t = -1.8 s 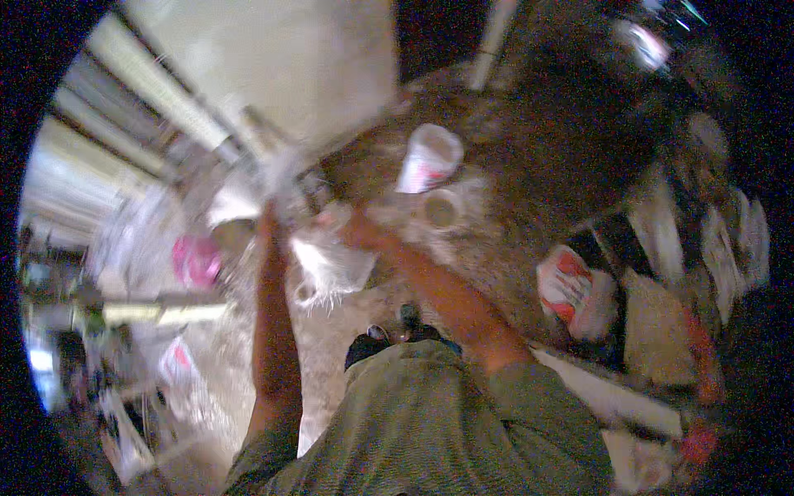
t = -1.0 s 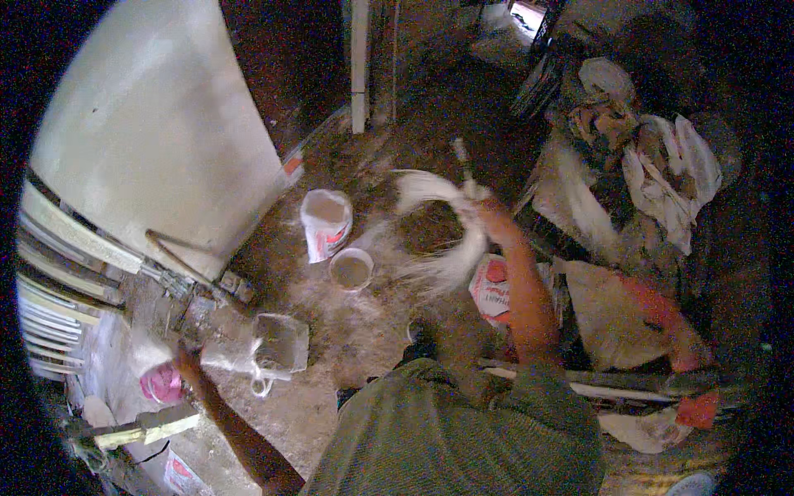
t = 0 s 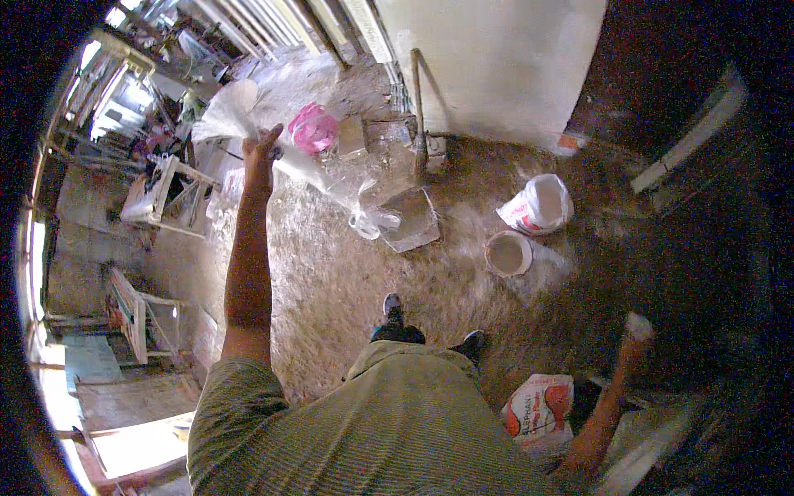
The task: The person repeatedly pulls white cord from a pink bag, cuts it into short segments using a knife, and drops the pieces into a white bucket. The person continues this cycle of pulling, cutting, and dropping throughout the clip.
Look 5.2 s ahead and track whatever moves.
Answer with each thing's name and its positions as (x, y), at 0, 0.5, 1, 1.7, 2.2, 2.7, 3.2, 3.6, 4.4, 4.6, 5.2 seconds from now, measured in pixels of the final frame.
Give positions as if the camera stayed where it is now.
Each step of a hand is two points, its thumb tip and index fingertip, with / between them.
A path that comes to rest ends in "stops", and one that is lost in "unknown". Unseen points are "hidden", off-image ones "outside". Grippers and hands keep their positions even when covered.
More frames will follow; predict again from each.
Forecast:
long white fiber bundle: (292, 161) (288, 162) (266, 166) (277, 150) (277, 142) (273, 150) (285, 136) (274, 128) (303, 150) (305, 159) (290, 150)
knife: (435, 204) (370, 184) (331, 136) (272, 62) (241, 41) hidden hidden hidden hidden hidden (319, 100)
left hand: (279, 130)/(273, 137) (237, 124)/(242, 130) (209, 132)/(218, 141) (263, 110)/(276, 113) (264, 120)/(285, 118) (268, 118)/(287, 120) (282, 113)/(290, 127) (285, 113)/(298, 129) (298, 128)/(312, 125) (300, 129)/(317, 135) (279, 107)/(296, 106)
right hand: (635, 324)/(642, 327) (356, 191)/(365, 190) (328, 156)/(335, 146) (269, 75)/(277, 58) (238, 55)/(242, 48) (213, 27)/(221, 21) (247, 22)/(252, 23) (219, 7)/(221, 8) outside outside (304, 123)/(312, 97)

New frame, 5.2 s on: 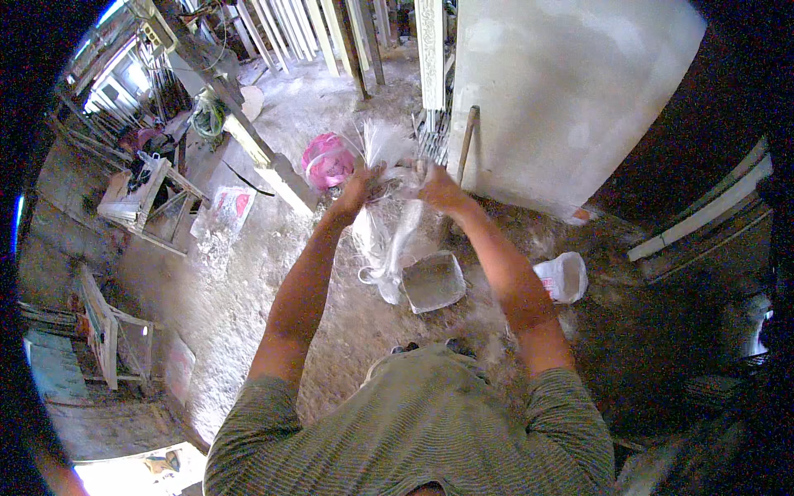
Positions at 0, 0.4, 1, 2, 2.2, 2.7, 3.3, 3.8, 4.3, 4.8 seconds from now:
long white fiber bundle: (372, 223) (371, 232) (387, 234) (399, 233) (411, 236) (368, 240) (348, 226) (346, 195) (340, 175) (455, 155)
knife: (419, 167) (401, 151) (415, 141) (484, 164) (452, 170) (457, 174) (453, 170) (429, 168) (404, 165) (434, 103)
left hand: (368, 162)/(383, 164) (365, 194)/(371, 190) (393, 188)/(394, 195) (399, 180)/(400, 198) (416, 181)/(426, 198) (357, 188)/(362, 186) (319, 167)/(331, 176) (281, 140)/(306, 147) (197, 180)/(215, 170) (340, 198)/(346, 200)
right hand: (398, 193)/(407, 159) (388, 165)/(396, 164) (399, 160)/(402, 158) (469, 199)/(472, 193) (428, 191)/(435, 184) (460, 207)/(473, 190) (451, 207)/(469, 190) (336, 235)/(345, 210) (394, 184)/(398, 170) (431, 148)/(446, 134)

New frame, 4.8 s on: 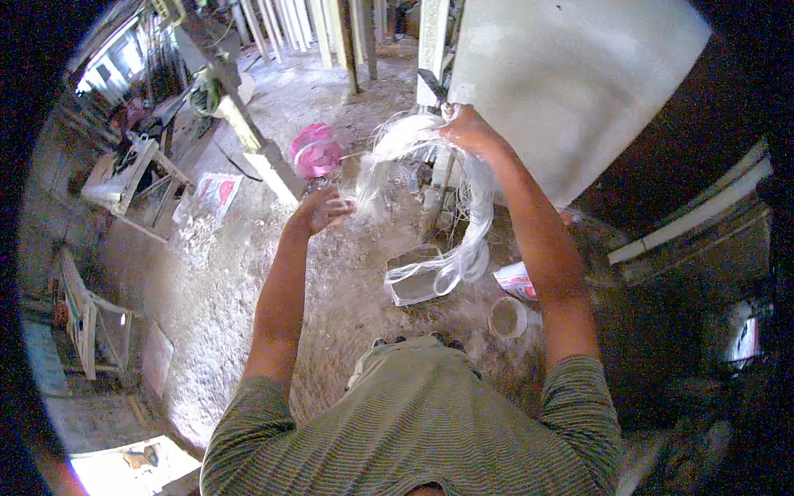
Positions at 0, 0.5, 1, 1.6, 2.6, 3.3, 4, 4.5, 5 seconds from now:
long white fiber bundle: (453, 143) (476, 159) (450, 167) (441, 144) (435, 199) (425, 227) (400, 225) (402, 219) (402, 215)
knife: (437, 92) (477, 103) (451, 183) (464, 119) (494, 162) (505, 207) (550, 214) (497, 199) (481, 191)
left hand: (334, 180)/(338, 184) (452, 153)/(456, 139) (439, 144)/(440, 140) (430, 155)/(423, 148) (459, 177)/(456, 184) (453, 211)/(448, 205) (398, 207)/(398, 203) (397, 205)/(401, 196) (395, 201)/(395, 196)
right hand: (430, 133)/(444, 123) (471, 143)/(476, 126) (458, 185)/(467, 181) (456, 124)/(470, 120) (500, 175)/(518, 163) (504, 208)/(514, 201) (542, 215)/(552, 216) (498, 198)/(510, 192) (481, 188)/(497, 189)

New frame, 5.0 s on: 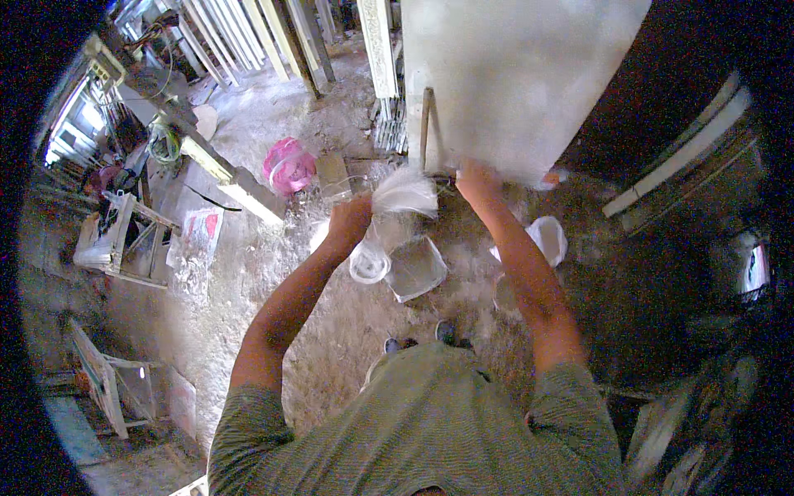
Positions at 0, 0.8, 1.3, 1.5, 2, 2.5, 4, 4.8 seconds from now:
long white fiber bundle: (375, 221) (370, 229) (352, 235) (355, 232) (407, 246) (431, 253) (364, 170) (428, 153)
knife: (449, 179) (482, 174) (652, 258) (714, 298) hidden hidden (416, 147) (419, 88)
short bunch of white fibers: hidden (462, 208) (635, 276) (689, 327) (712, 412) hidden hidden hidden
left hand: (364, 208)/(363, 203) (381, 208)/(384, 207) (344, 202)/(346, 206) (331, 191)/(330, 183) (375, 181)/(368, 173) (396, 194)/(389, 191) (248, 171)/(264, 172) (404, 166)/(379, 138)
right hand: (448, 176)/(466, 173) (473, 218)/(490, 197) (637, 274)/(649, 260) (696, 334)/(703, 329) (693, 435)/(698, 437) (582, 422)/(589, 419) (401, 178)/(413, 153) (423, 144)/(429, 116)

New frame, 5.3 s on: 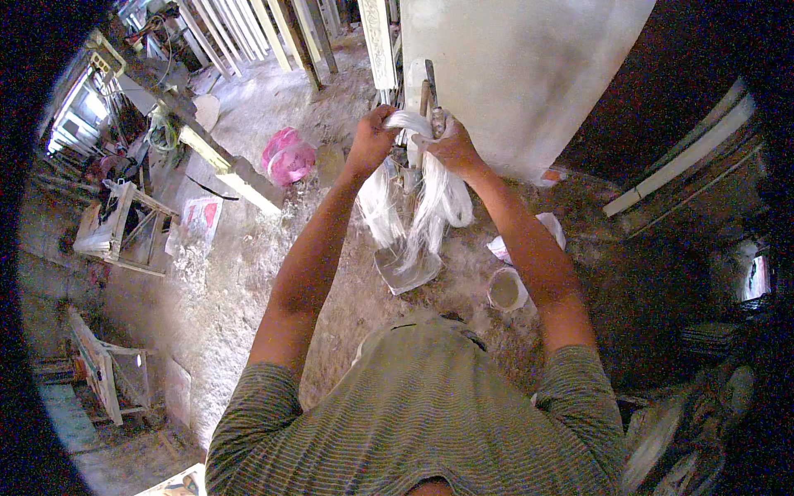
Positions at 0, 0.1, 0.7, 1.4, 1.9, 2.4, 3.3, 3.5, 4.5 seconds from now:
long white fiber bundle: (412, 136) (406, 137) (379, 129) (363, 169) (342, 177) (322, 177) (266, 166) (259, 174) (336, 187)
knife: (433, 89) (430, 87) (417, 84) (369, 95) (397, 95) (385, 214) (408, 217) (350, 214) (344, 116)
left hand: (399, 125)/(398, 116) (394, 125)/(395, 115) (372, 123)/(359, 108) (377, 163)/(367, 128) (322, 126)/(323, 133) (289, 128)/(292, 148) (193, 130)/(207, 146) (181, 136)/(196, 146) (353, 184)/(339, 153)
right hand: (417, 138)/(430, 120) (409, 138)/(423, 118) (386, 108)/(402, 94) (352, 109)/(354, 97) (389, 132)/(393, 109) (391, 221)/(405, 223) (397, 238)/(394, 231) (352, 220)/(354, 226) (347, 159)/(357, 142)

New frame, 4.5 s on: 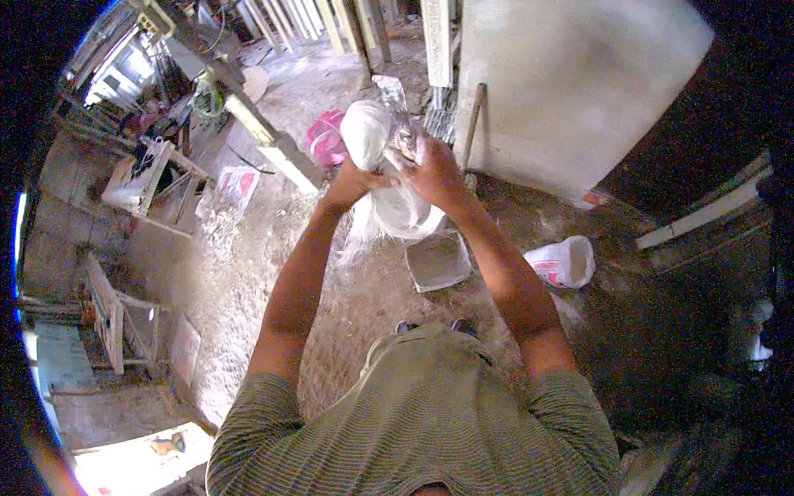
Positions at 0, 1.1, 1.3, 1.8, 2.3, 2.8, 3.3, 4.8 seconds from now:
long white fiber bundle: (378, 180) (425, 179) (417, 179) (366, 170) (398, 182) (347, 176) (320, 152) (260, 126)
knife: (396, 109) (462, 205) (474, 205) (504, 177) (459, 129) (460, 153) (467, 182) (399, 192)
left hand: (396, 179)/(386, 145) (430, 153)/(427, 147) (418, 157)/(415, 149) (365, 137)/(360, 131) (416, 166)/(403, 144) (330, 125)/(327, 132) (291, 86)/(287, 101) (215, 78)/(206, 77)
right hand: (393, 154)/(405, 137) (473, 231)/(478, 227) (476, 220)/(480, 219) (490, 205)/(500, 194) (434, 151)/(457, 137) (458, 188)/(473, 174) (460, 204)/(474, 187) (381, 210)/(390, 202)

